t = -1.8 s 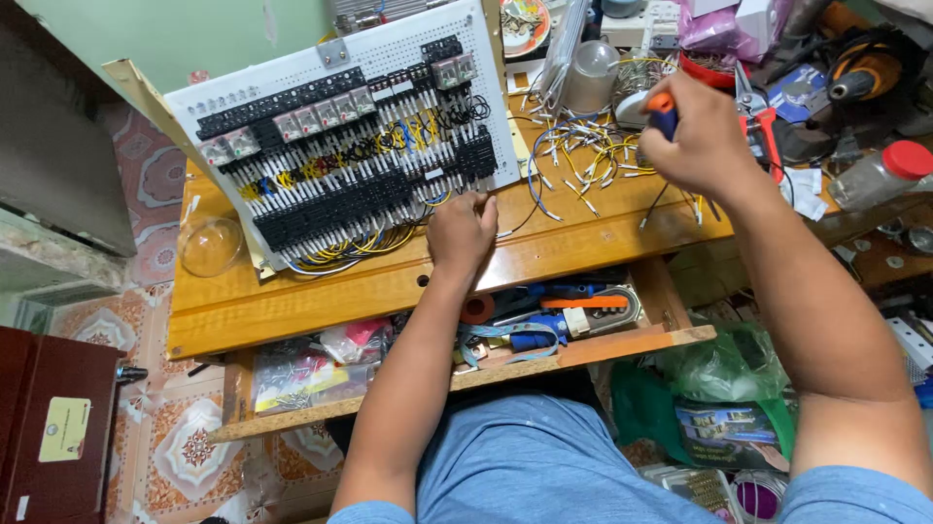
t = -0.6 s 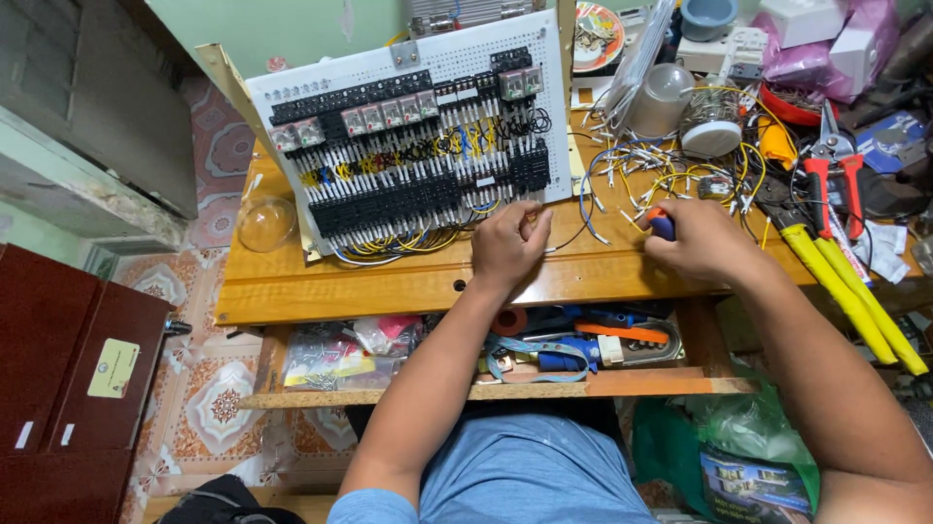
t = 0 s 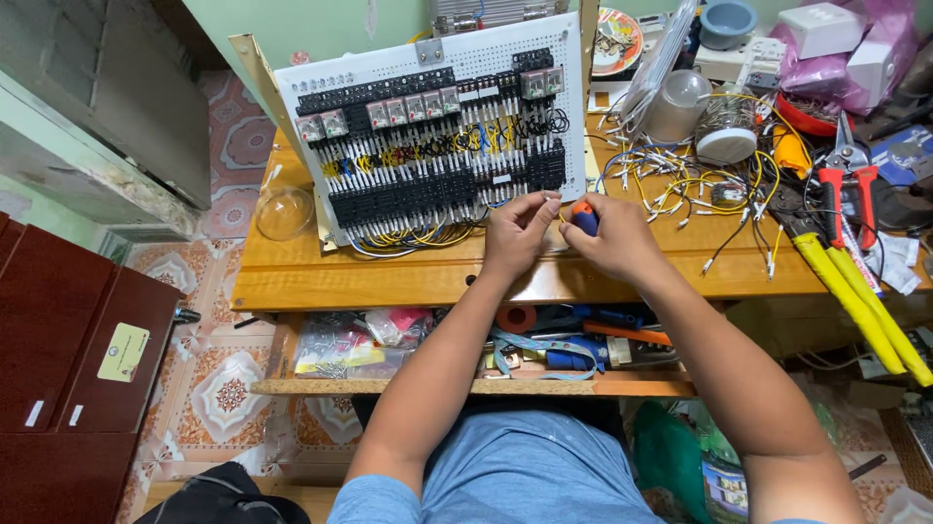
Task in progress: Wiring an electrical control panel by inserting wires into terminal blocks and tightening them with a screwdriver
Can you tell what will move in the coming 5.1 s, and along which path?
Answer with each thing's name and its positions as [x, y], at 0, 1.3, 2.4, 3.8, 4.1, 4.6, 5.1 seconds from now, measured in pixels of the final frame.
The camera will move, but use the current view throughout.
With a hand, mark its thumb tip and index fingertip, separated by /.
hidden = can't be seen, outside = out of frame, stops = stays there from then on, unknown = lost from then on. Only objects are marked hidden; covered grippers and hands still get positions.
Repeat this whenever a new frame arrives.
blue and orange screwdriver: [589, 227] [606, 243] stops
left hand: [556, 201]/[557, 194] [553, 212]/[546, 206] [555, 216]/[554, 209] [551, 216]/[553, 218] [549, 215]/[550, 219] [553, 210]/[560, 204] [573, 223]/[570, 211]
right hand: [568, 230]/[570, 221] [574, 221]/[570, 209] [565, 220]/[569, 207] [570, 210]/[579, 203] [574, 207]/[580, 200] [575, 212]/[578, 197] [571, 220]/[572, 204]

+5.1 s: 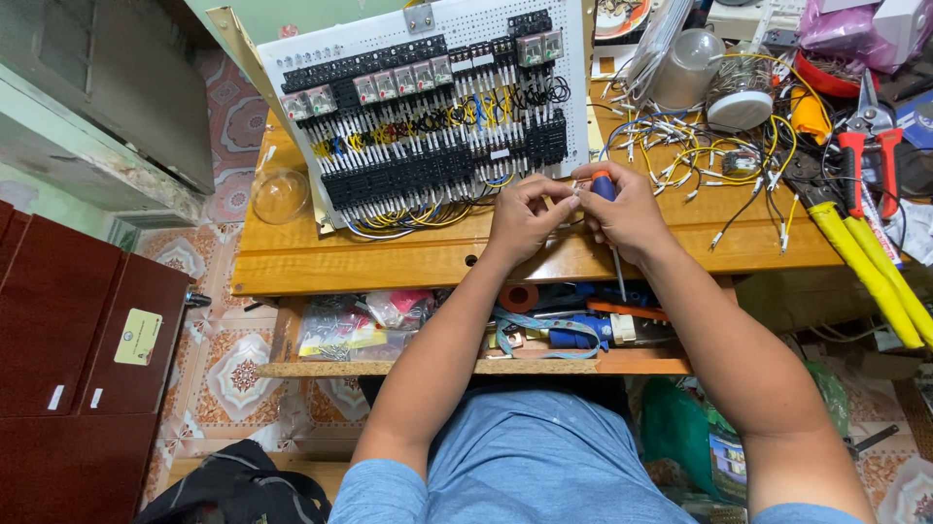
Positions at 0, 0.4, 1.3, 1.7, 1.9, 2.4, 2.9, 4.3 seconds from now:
blue and orange screwdriver: [609, 221] [610, 219] [600, 221] [609, 218] [617, 215] [626, 219] [623, 216] [632, 212]
left hand: [576, 199]/[573, 186] [572, 195]/[569, 184] [551, 187]/[547, 193] [567, 185]/[563, 192] [575, 188]/[570, 181] [569, 194]/[574, 194] [561, 183]/[554, 164] [550, 183]/[553, 188]
right hand: [573, 195]/[575, 178] [569, 192]/[577, 174] [560, 204]/[569, 186] [575, 198]/[582, 181] [577, 180]/[589, 170] [592, 160]/[594, 179] [586, 177]/[588, 182] [595, 175]/[596, 172]

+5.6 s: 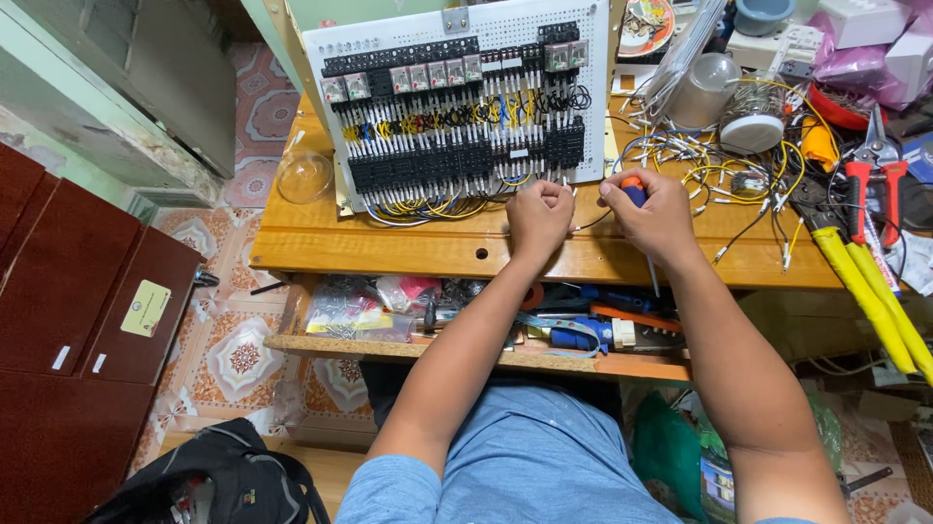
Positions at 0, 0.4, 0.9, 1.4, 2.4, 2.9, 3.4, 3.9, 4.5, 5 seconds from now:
blue and orange screwdriver: [641, 221] [640, 223] [638, 223] [637, 224] [628, 230] [623, 174] [607, 180] [602, 184] [596, 185] [591, 181]
right hand: [605, 186]/[604, 182] [605, 190]/[603, 186] [602, 192]/[602, 187] [601, 194]/[601, 189] [607, 207]/[595, 184] [617, 178]/[638, 178] [602, 185]/[615, 190] [597, 188]/[609, 195] [598, 195]/[602, 178] [588, 190]/[598, 169]

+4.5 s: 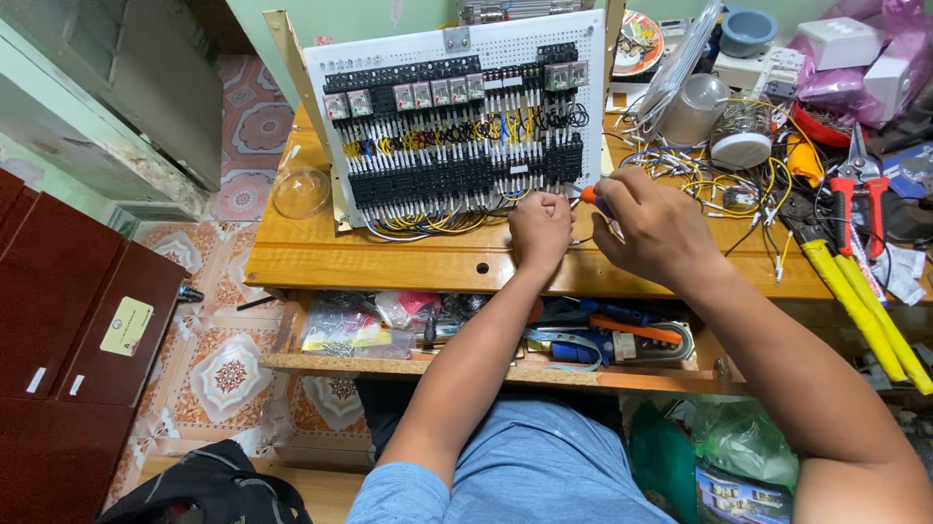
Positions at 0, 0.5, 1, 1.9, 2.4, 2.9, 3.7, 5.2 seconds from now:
blue and orange screwdriver: [596, 199] [591, 196] [587, 200] [585, 199] [595, 203] [618, 222] [605, 226] [605, 226]
right hand: [598, 210]/[603, 193] [589, 204]/[598, 184] [585, 207]/[589, 186] [586, 204]/[588, 182] [580, 203]/[586, 192] [590, 200]/[587, 203] [575, 199]/[580, 198] [576, 195]/[579, 188]

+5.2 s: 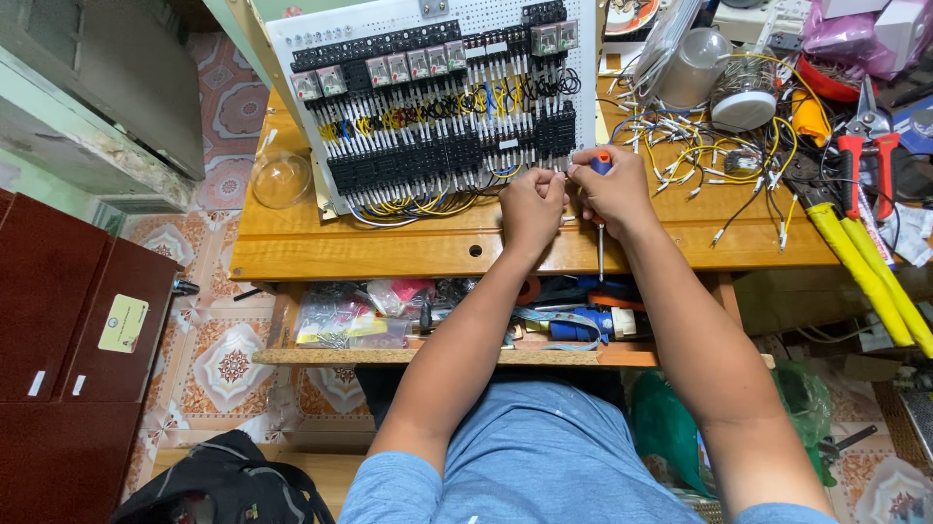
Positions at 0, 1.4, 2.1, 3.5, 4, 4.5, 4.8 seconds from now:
blue and orange screwdriver: [601, 201] [600, 201] [598, 201] [638, 166] [612, 174] [608, 171] [603, 168]
right hand: [570, 169]/[573, 161] [566, 168]/[567, 161] [565, 166]/[570, 161] [632, 135]/[648, 130] [607, 179]/[615, 184] [601, 175]/[609, 179] [611, 179]/[605, 175]

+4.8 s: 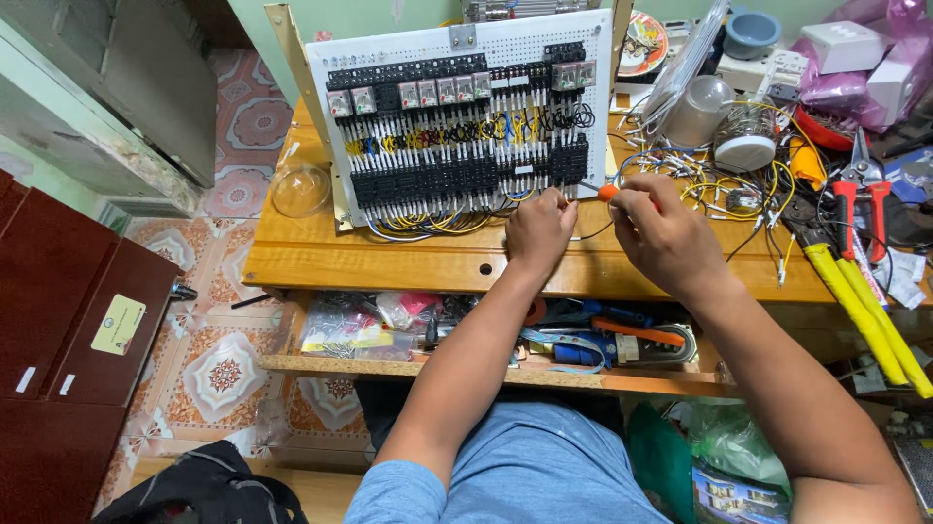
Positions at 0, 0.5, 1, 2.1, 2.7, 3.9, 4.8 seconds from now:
right hand: [623, 207]/[618, 203] [617, 211]/[610, 202] [611, 207]/[621, 191] [606, 211]/[635, 199] stops

